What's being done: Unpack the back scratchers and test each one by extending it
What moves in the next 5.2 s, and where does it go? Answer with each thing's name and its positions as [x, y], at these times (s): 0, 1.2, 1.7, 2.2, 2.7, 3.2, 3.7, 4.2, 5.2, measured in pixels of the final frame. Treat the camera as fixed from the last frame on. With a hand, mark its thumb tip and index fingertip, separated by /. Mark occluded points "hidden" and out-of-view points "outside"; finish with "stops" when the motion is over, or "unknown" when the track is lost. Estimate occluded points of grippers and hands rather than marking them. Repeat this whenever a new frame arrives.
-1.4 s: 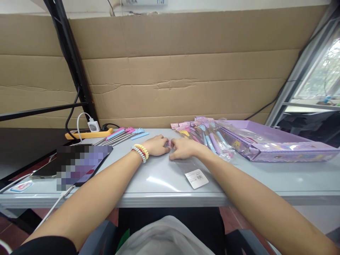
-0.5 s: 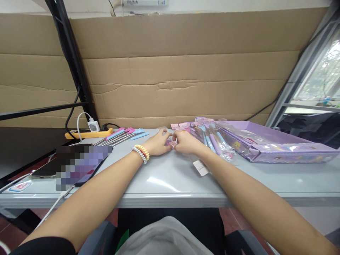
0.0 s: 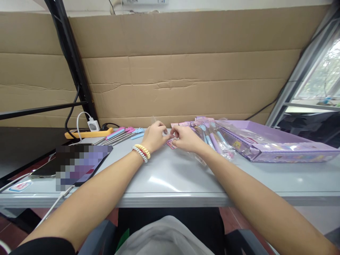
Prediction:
empty clear plastic sleeve: [180, 144] [174, 127] [174, 123] [176, 126] [167, 156] stops
purple header card with white back: [201, 161] hidden [189, 119] [193, 117] [179, 137] [178, 135] [176, 134] [178, 136] [178, 138]
left hand: [172, 135]/[167, 135] [158, 123]/[154, 125] [156, 124]/[154, 126] [158, 123]/[155, 127] [165, 128]/[161, 133] [177, 135]/[176, 145] [174, 134]/[170, 144] [173, 138]/[170, 146] [173, 140]/[170, 147]
right hand: [175, 142]/[172, 136] [188, 138]/[184, 136] [180, 122]/[183, 123] [183, 121]/[189, 123] [177, 147]/[176, 143] [176, 140]/[174, 140] [174, 132]/[177, 132] [176, 127]/[181, 129] [178, 130]/[179, 133]

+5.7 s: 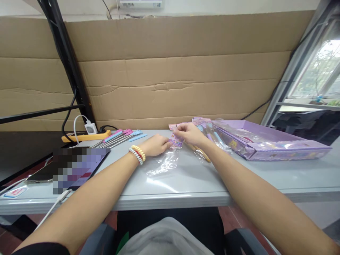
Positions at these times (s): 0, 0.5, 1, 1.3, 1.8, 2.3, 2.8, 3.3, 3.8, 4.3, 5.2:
empty clear plastic sleeve: [166, 159] [166, 158] [165, 157] [165, 157] [164, 157] [164, 157] [164, 156] [165, 155] [157, 150] [158, 155] [157, 153]
purple header card with white back: [176, 142] [175, 142] [174, 143] [174, 143] [173, 144] [173, 144] [173, 141] [173, 137] [173, 130] [189, 121] [173, 140]
left hand: [173, 144]/[167, 151] [171, 143]/[167, 151] [170, 144]/[164, 150] [170, 144]/[164, 150] [170, 145]/[165, 151] [169, 145]/[165, 151] [168, 140]/[167, 147] [173, 141]/[174, 145] [163, 136]/[162, 140] [164, 141]/[167, 141] [157, 139]/[160, 141]
right hand: [175, 134]/[178, 136] [174, 134]/[180, 136] [173, 137]/[178, 138] [172, 137]/[177, 139] [172, 138]/[176, 141] [174, 139]/[177, 142] [173, 135]/[177, 138] [174, 132]/[177, 135] [176, 128]/[181, 130] [191, 117]/[190, 116] [176, 139]/[171, 134]

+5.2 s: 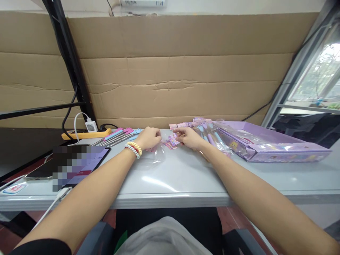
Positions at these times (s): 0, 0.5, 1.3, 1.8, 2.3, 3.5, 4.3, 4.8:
empty clear plastic sleeve: [157, 152] [159, 153] [160, 152] [181, 124] [182, 119] [190, 109] [203, 122] [213, 121]
left hand: [158, 138]/[160, 140] [161, 140]/[167, 138] [169, 137]/[168, 141] [161, 137]/[163, 136] [155, 131]/[154, 131] [171, 132]/[171, 131] [172, 136]/[172, 134] [173, 139]/[172, 138]
right hand: [177, 139]/[172, 133] [171, 139]/[168, 138] [172, 138]/[174, 142] [194, 120]/[193, 123] [201, 119]/[199, 122] [172, 134]/[174, 134] [212, 120]/[216, 121] [216, 116]/[219, 119]

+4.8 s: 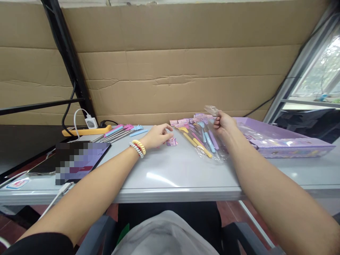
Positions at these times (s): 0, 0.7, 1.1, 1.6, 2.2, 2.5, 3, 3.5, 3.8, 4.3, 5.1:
empty clear plastic sleeve: [214, 117] [217, 125] hidden hidden hidden hidden hidden hidden hidden hidden hidden
left hand: [173, 135]/[172, 134] [168, 138]/[167, 140] [162, 135]/[159, 131] [163, 139]/[156, 137] [163, 138]/[155, 138] [164, 139]/[155, 138] [149, 129]/[144, 130] [129, 134]/[128, 130] [130, 133]/[127, 130] [129, 133]/[126, 130] [150, 134]/[147, 134]
right hand: [217, 112]/[220, 115] [215, 108]/[217, 109] [198, 116]/[199, 118] [188, 125]/[188, 126] [187, 127]/[186, 129] [186, 128]/[186, 130] [184, 132]/[186, 134] [184, 133]/[186, 135] [184, 133]/[187, 135] [195, 127]/[195, 127] [198, 126]/[207, 127]

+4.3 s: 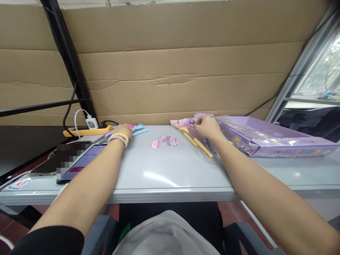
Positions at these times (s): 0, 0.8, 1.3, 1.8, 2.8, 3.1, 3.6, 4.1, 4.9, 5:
purple back scratcher: hidden hidden hidden hidden [184, 123] [185, 121] [184, 119] [186, 116] [189, 114] [189, 113]
left hand: [129, 133]/[127, 130] [151, 134]/[148, 134] [151, 136]/[147, 136] [151, 136]/[147, 136] [165, 128]/[162, 134] [169, 130]/[166, 134] [161, 122]/[161, 129] [157, 127]/[159, 122] [162, 118]/[161, 121] [163, 118]/[161, 121]
right hand: [195, 127]/[196, 127] [198, 126]/[208, 127] [203, 127]/[208, 125] [206, 131]/[208, 127] [184, 118]/[188, 118] [182, 119]/[182, 121] [189, 112]/[192, 115] [196, 107]/[197, 111] [200, 104]/[200, 110] [200, 104]/[200, 110]

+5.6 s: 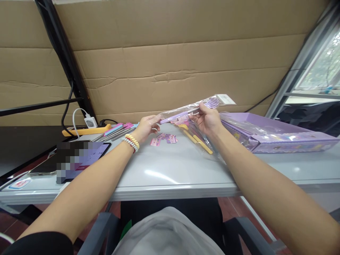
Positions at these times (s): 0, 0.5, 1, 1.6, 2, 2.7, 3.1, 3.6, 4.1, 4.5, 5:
purple back scratcher: [189, 113] [190, 113] [189, 113] [189, 113] [189, 114] [186, 119] [189, 113] [184, 112] [168, 114] [168, 119] [146, 96]
clear plastic sleeve with white label: [194, 109] [195, 109] [195, 109] [195, 109] [194, 109] [194, 110] [194, 110] [195, 108] [193, 110] [192, 112] [230, 96]
left hand: [163, 116]/[162, 121] [165, 119]/[164, 124] [165, 121]/[162, 128] [166, 123]/[163, 129] [167, 124]/[164, 131] [170, 134]/[166, 139] [167, 124]/[163, 129] [158, 118]/[156, 121] [148, 117]/[146, 119] [157, 125]/[153, 130] [139, 108]/[137, 117]
right hand: [198, 101]/[199, 106] [198, 101]/[199, 106] [196, 102]/[198, 107] [195, 103]/[198, 108] [195, 103]/[197, 108] [189, 107]/[193, 112] [194, 104]/[196, 109] [200, 102]/[203, 106] [202, 102]/[203, 106] [200, 102]/[204, 107] [226, 95]/[223, 92]

